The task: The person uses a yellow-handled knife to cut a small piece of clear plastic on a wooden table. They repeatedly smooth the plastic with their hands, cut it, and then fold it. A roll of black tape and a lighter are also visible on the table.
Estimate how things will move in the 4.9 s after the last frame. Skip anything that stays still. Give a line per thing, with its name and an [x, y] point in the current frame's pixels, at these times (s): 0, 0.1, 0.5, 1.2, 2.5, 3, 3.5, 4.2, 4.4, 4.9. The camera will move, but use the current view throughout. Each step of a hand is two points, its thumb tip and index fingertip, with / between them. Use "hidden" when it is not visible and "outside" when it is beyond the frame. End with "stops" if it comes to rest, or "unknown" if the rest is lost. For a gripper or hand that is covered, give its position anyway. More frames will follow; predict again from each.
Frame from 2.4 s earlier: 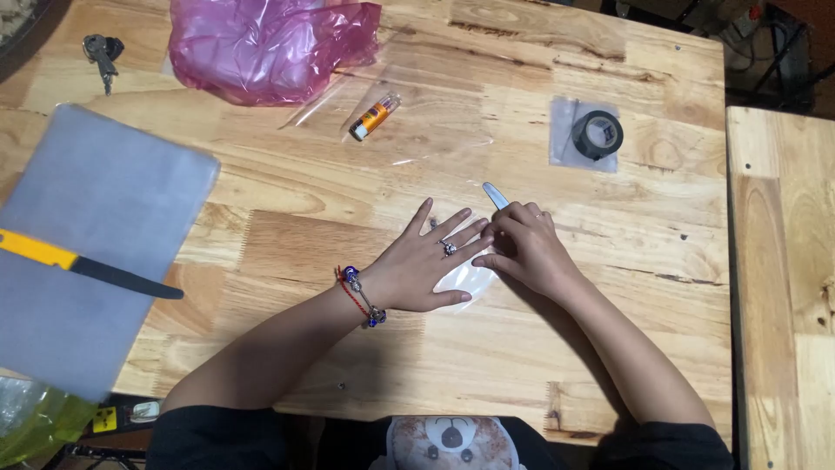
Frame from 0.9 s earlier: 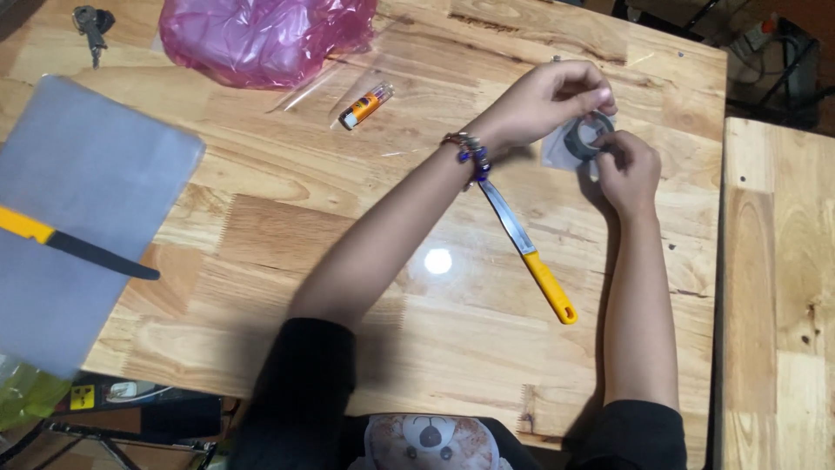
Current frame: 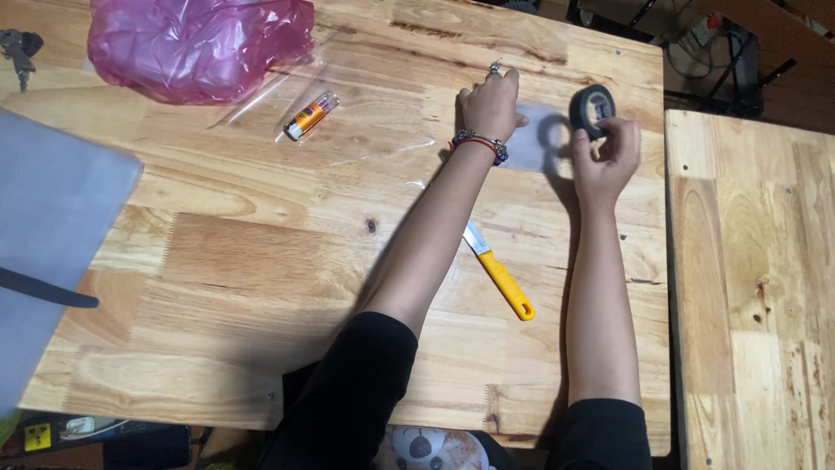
roll of black tape: [592, 112] [555, 121] [540, 131] [538, 126] stops
orange lighter: [311, 116] [311, 116] [311, 116] [311, 116] [311, 116] [311, 116] [311, 116] [396, 107] [439, 106] [494, 112]
clear plastic sheet: [363, 127] [363, 127] [363, 127] [363, 127] [363, 127] [363, 127] [363, 127] [304, 80] [360, 179] [410, 251]
small clear plastic piece: [532, 136] [521, 138] [515, 135] [513, 137] hidden hidden hidden hidden hidden hidden
left hand: [521, 122]/[512, 93] [519, 118]/[511, 93] [503, 103]/[509, 103] [503, 102]/[517, 100] unknown
right hand: [584, 131]/[595, 129] [550, 145]/[564, 134] [535, 154]/[550, 142] [537, 148]/[548, 135] [769, 306]/[736, 296] unknown

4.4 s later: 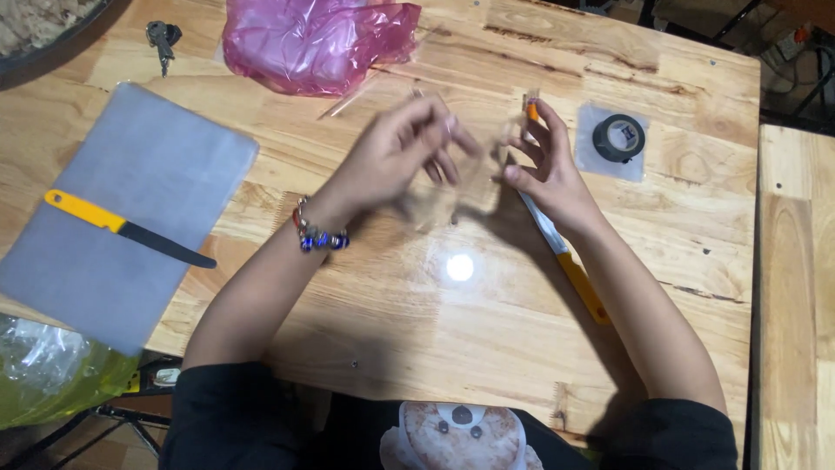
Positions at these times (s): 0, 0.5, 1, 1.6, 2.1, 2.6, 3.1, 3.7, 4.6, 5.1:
orange lighter: [531, 112] [584, 121] [580, 100] [449, 102] stops
clear plastic sheet: [472, 176] [486, 250] [472, 270] [472, 270] [483, 268] [476, 256] [469, 261] [462, 262] stops
left hand: [445, 122]/[447, 142] [441, 238]/[479, 184] [433, 241]/[471, 205] [431, 243]/[479, 228] [427, 259]/[458, 271] [443, 270]/[464, 234] [449, 267]/[464, 211] [433, 205]/[448, 180] [432, 283]/[455, 222] [428, 293]/[454, 223]
right hand: [500, 171]/[538, 103] [534, 243]/[540, 216] [553, 123]/[573, 106] [486, 153]/[487, 120] [543, 249]/[560, 248] [504, 268]/[488, 262] [492, 287]/[474, 289] [481, 292]/[460, 289] [475, 293]/[456, 289] [483, 296]/[483, 271]

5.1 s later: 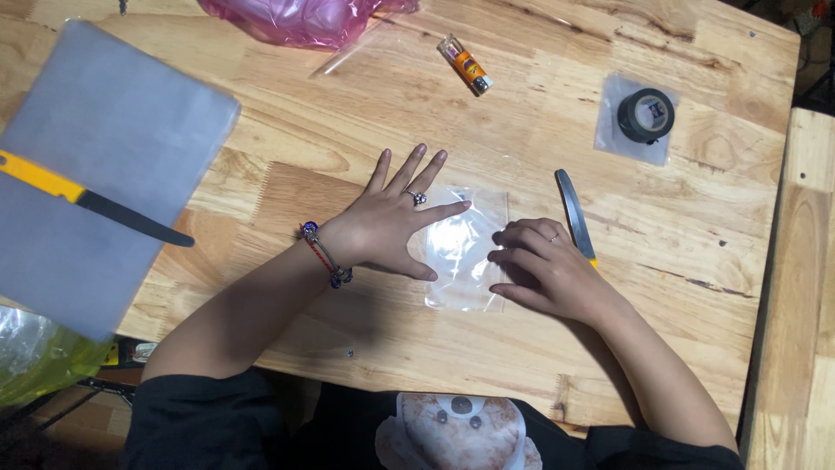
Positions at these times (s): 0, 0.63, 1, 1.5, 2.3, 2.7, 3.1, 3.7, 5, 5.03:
yellow-handled knife with silver blade: [587, 249] [587, 249] [587, 249] [587, 249] [587, 249] [585, 257] [569, 350] [536, 322] [533, 306] [533, 306]
clear plastic sheet: [466, 248] [467, 249] [470, 250] [469, 249] [471, 245] [472, 228] [468, 221] stops
left hand: [432, 284]/[463, 207] [445, 282]/[467, 208] [483, 253]/[467, 208] [479, 266]/[488, 255] [485, 299]/[507, 264] [493, 280]/[510, 242] [494, 270]/[510, 232] stops
right hand: [491, 288]/[492, 260] [495, 292]/[503, 226] [492, 300]/[504, 213] [493, 306]/[507, 202] [501, 312]/[513, 191] [569, 283]/[589, 239] [571, 376]/[572, 348] [535, 345]/[534, 318] [531, 327]/[531, 302] [532, 327]/[532, 302]

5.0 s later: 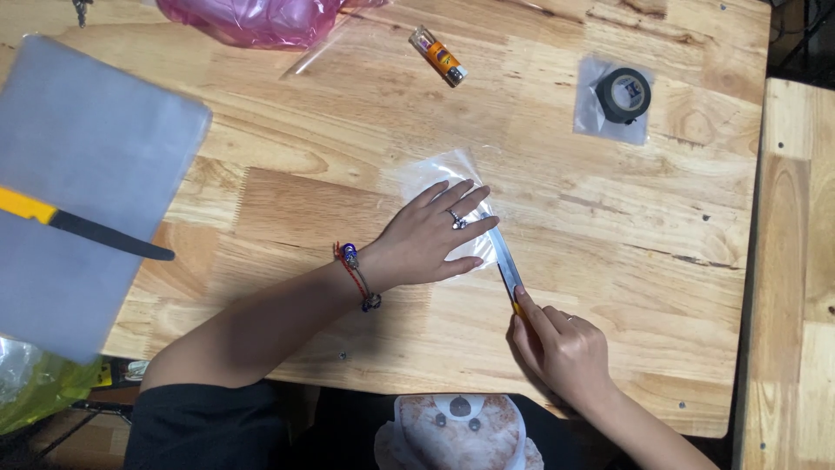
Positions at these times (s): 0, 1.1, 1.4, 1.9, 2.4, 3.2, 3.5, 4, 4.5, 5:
yellow-handled knife with silver blade: [515, 294] [504, 266] [505, 268] [510, 273] [502, 266] [503, 257] [505, 260] [511, 267] [497, 246] [501, 249]
left hand: [483, 261]/[497, 221] [480, 260]/[490, 202] [479, 263]/[487, 196] [478, 262]/[485, 193] [481, 261]/[485, 190] [481, 264]/[486, 179] stops
right hand: [522, 315]/[520, 290] [508, 289]/[505, 267] [512, 293]/[508, 270] [516, 297]/[511, 275] [501, 305]/[516, 256] [512, 301]/[521, 277] [515, 303]/[522, 282] [519, 313]/[526, 288] [508, 293]/[512, 271] [513, 296]/[516, 276]

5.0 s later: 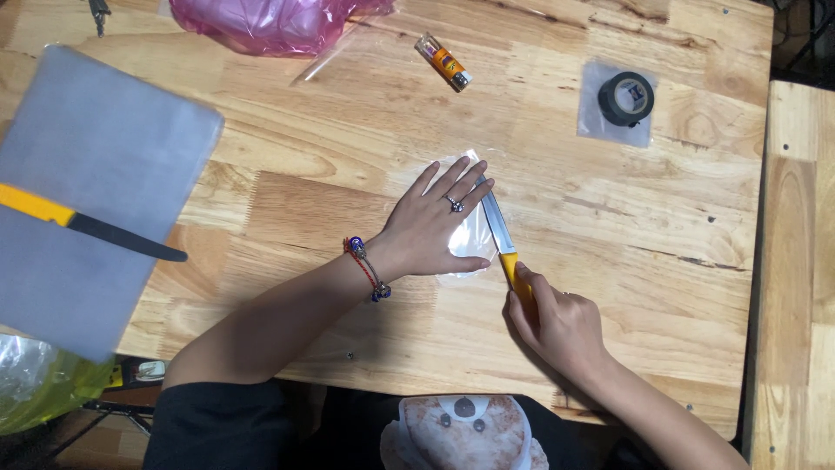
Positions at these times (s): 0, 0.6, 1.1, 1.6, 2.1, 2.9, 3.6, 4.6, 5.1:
yellow-handled knife with silver blade: [506, 251] [501, 240] [501, 231] [499, 221] [516, 209] [577, 254] stops
orange lighter: [444, 61] [444, 61] [444, 61] [444, 61] [444, 61] [444, 61] [441, 63] [431, 78] [431, 78]
clear plastic sheet: [462, 219] [462, 219] [463, 222] [462, 221] [471, 226] [459, 236] [456, 233] [456, 236] [472, 242]
clear plastic offcut: hidden hidden hidden hidden hidden [447, 167] [409, 130] [424, 75] [424, 75]
left hand: [485, 267]/[491, 181] [487, 266]/[491, 182] [488, 266]/[491, 181] [488, 266]/[491, 181] [487, 265]/[491, 181] [442, 193]/[419, 126] [376, 129]/[364, 132] [445, 192]/[414, 166] [456, 217]/[468, 167]
right hand: [518, 297]/[521, 277] [511, 286]/[515, 265] [507, 277]/[512, 253] [502, 267]/[511, 246] [521, 256]/[530, 233] [498, 148]/[497, 133] [445, 86]/[449, 82] [523, 59]/[510, 50] [500, 261]/[493, 249]

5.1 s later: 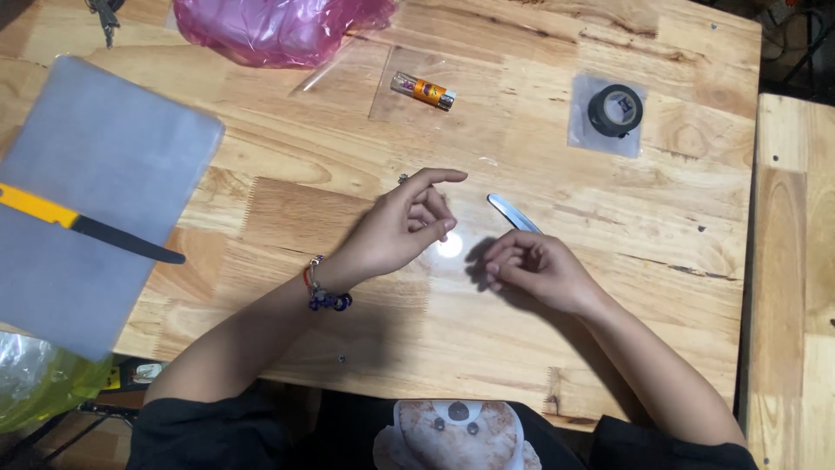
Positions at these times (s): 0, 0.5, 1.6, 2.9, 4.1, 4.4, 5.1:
clear plastic sheet: [463, 251] [464, 263] [458, 257] [445, 256] stops
left hand: [447, 226]/[459, 177] [463, 254]/[484, 240] [452, 266]/[453, 227] [441, 230]/[419, 125] [444, 274]/[430, 271] [443, 275]/[433, 271] [444, 225]/[465, 194]
right hand: [492, 269]/[485, 258] [499, 258]/[501, 216] [480, 282]/[475, 280] [471, 288]/[462, 280] [480, 261]/[482, 254] [476, 263]/[479, 239] [476, 291]/[481, 216]

